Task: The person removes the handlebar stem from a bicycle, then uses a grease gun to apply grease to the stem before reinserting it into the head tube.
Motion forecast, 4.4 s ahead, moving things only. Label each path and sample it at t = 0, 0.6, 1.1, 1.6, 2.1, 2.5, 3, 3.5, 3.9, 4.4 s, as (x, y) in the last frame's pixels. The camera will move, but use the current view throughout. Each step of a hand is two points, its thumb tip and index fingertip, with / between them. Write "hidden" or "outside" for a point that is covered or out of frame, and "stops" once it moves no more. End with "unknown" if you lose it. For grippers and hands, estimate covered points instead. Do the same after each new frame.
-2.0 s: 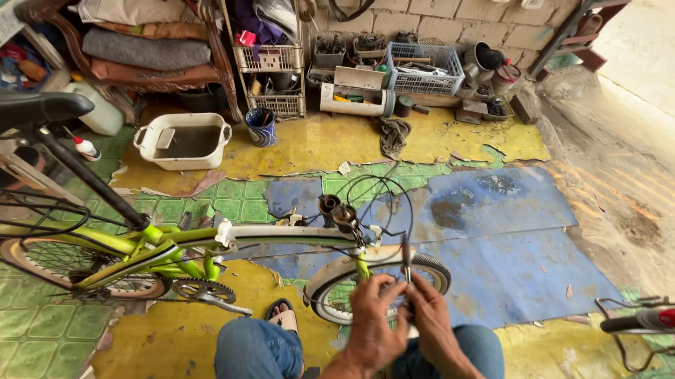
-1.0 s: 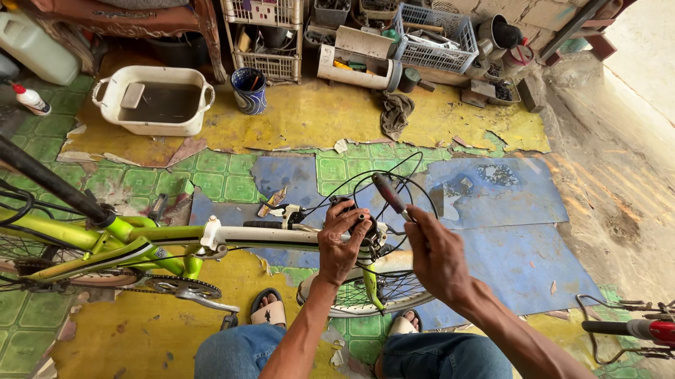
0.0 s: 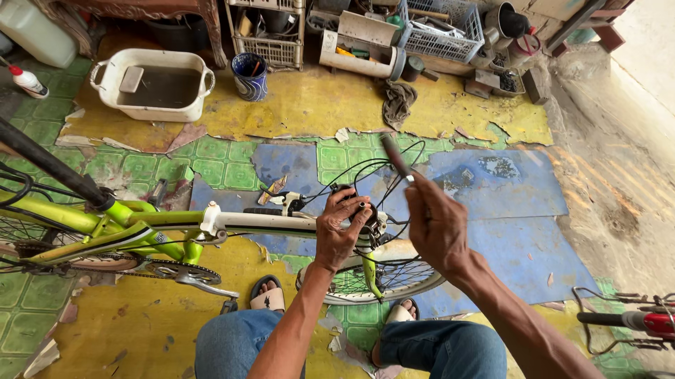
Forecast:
ratchet wrench with dark handle: (406, 174) (380, 203) (411, 200) (397, 198) (385, 202) (384, 200) (384, 200) (391, 202) (391, 208) (386, 212)
left hand: (369, 211)/(369, 201) (366, 212)/(367, 204) (372, 221)/(371, 207) (347, 206)/(345, 198) (353, 198)/(358, 188) (355, 201)/(357, 187) (358, 202)/(359, 195) (357, 201)/(358, 200) (356, 198)/(361, 195) (353, 201)/(358, 199)
right hand: (407, 196)/(404, 191) (390, 218)/(389, 208) (408, 202)/(410, 198) (395, 200)/(395, 180) (384, 209)/(371, 195) (383, 204)/(362, 195) (384, 206)/(360, 198) (379, 205)/(394, 207) (378, 209)/(396, 216) (375, 211)/(395, 217)

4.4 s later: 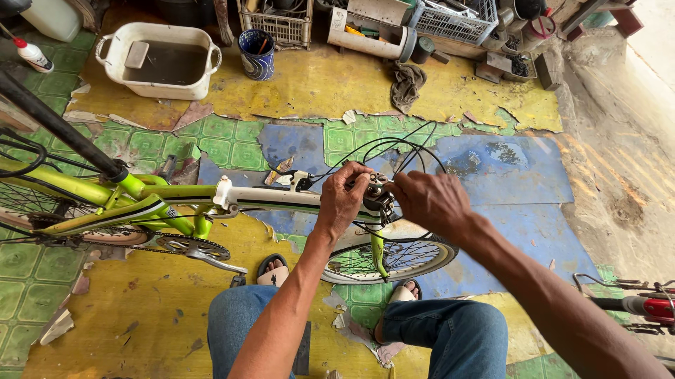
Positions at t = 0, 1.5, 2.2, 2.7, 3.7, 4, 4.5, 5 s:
left hand: (366, 176)/(371, 175) (370, 177)/(370, 178) (371, 176)/(371, 177) (366, 172)/(374, 174) (380, 166)/(382, 181) (380, 168)/(382, 177) (379, 169)/(380, 185) (379, 168)/(381, 185)
right hand: (388, 186)/(407, 193) (394, 179)/(384, 174) (403, 176)/(395, 168) (396, 195)/(398, 199) (388, 184)/(407, 194) (389, 186)/(408, 195) (391, 186)/(406, 196) (387, 190)/(402, 204)

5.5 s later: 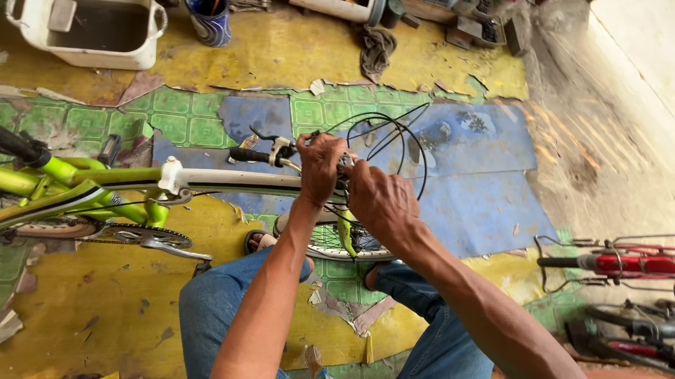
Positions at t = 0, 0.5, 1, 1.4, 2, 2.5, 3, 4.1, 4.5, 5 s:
ratchet wrench with dark handle: (364, 177) (368, 170) (371, 167) (372, 167) (375, 162) (368, 149) (359, 178) (360, 175) (377, 146) (363, 172)
left hand: (342, 143)/(354, 157) (344, 141)/(352, 154) (349, 135)/(355, 160) (354, 132)/(356, 154) (353, 135)/(357, 159) (332, 123)/(344, 125) (328, 118)/(346, 134) (345, 124)/(351, 131) (345, 125)/(354, 139) (342, 119)/(351, 133)
right hand: (353, 173)/(364, 177) (354, 168)/(370, 176) (358, 168)/(369, 172) (358, 168)/(373, 172) (361, 167)/(378, 165) (367, 146)/(376, 151) (359, 188)/(363, 186) (364, 188)/(363, 169) (375, 147)/(378, 145) (363, 186)/(366, 176)

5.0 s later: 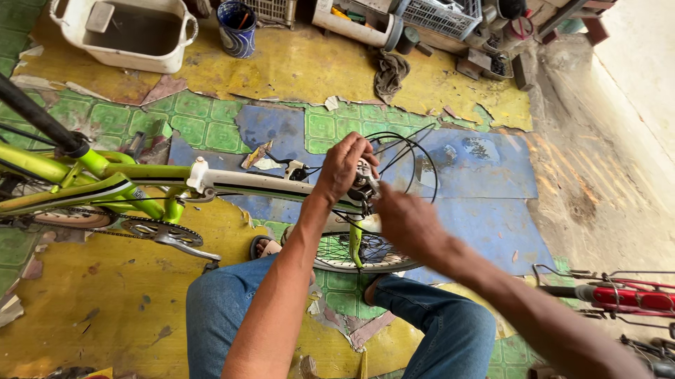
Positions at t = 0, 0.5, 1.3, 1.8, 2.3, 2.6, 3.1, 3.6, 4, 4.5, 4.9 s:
ratchet wrench with dark handle: (378, 189) (388, 178) (389, 176) (392, 176) (387, 151) (382, 193) (391, 154) (391, 184) (397, 165) (396, 166) (386, 186)
right hand: (376, 202)/(380, 193) (389, 189)/(385, 178) (390, 188)/(382, 173) (410, 180)/(386, 169) (402, 153)/(379, 146) (385, 208)/(387, 203) (404, 157)/(384, 146) (397, 199)/(393, 189) (411, 168)/(397, 159) (402, 172)/(388, 163) (384, 196)/(384, 193)

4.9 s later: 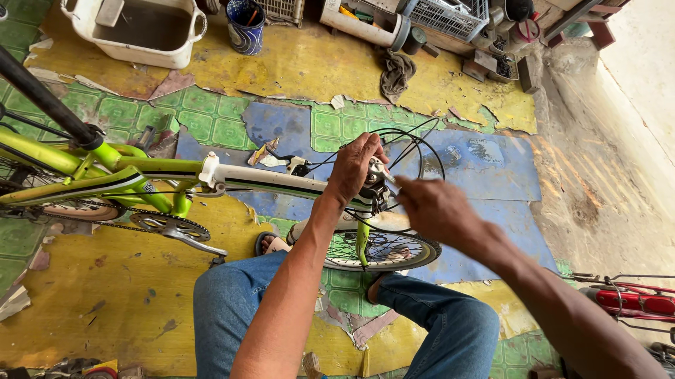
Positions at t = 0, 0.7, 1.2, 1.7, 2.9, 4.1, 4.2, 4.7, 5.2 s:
ratchet wrench with dark handle: (394, 184) (391, 143) (380, 195) (394, 146) (403, 164) (398, 175) (402, 163) (388, 184) (397, 155)
left hand: (376, 134)/(382, 151) (377, 135)/(387, 145) (375, 135)/(381, 152) (376, 134)/(384, 150) (361, 150)/(369, 147) (377, 176)/(374, 167) (376, 176)/(374, 167) (369, 173)/(370, 166) (373, 176)/(368, 169)
right hand: (393, 193)/(393, 191) (400, 142)/(377, 136) (380, 209)/(385, 209) (401, 147)/(383, 137) (421, 171)/(398, 158) (412, 184)/(394, 177) (423, 169)/(396, 157) (396, 196)/(387, 187) (420, 152)/(387, 150)

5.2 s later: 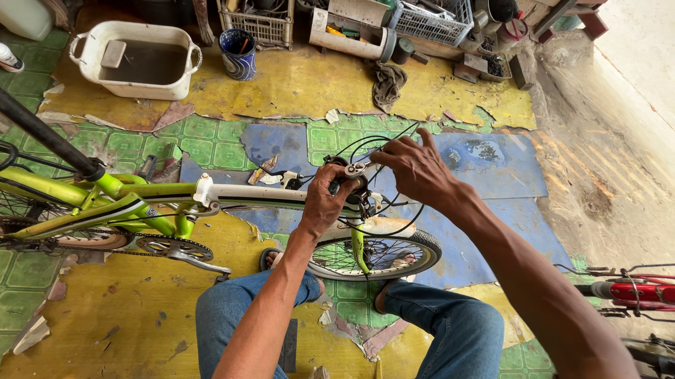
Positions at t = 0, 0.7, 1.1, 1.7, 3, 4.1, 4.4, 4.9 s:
ratchet wrench with dark handle: (378, 161) (379, 179) (380, 163) (383, 166) (382, 183) (371, 194) (382, 172) (380, 175)
right hand: (399, 156)/(368, 157) (400, 181)/(373, 177) (391, 165)/(370, 159) (403, 165)/(377, 160) (392, 192)/(379, 188) (379, 202)/(377, 204) (396, 178)/(379, 167) (380, 178)/(370, 172)

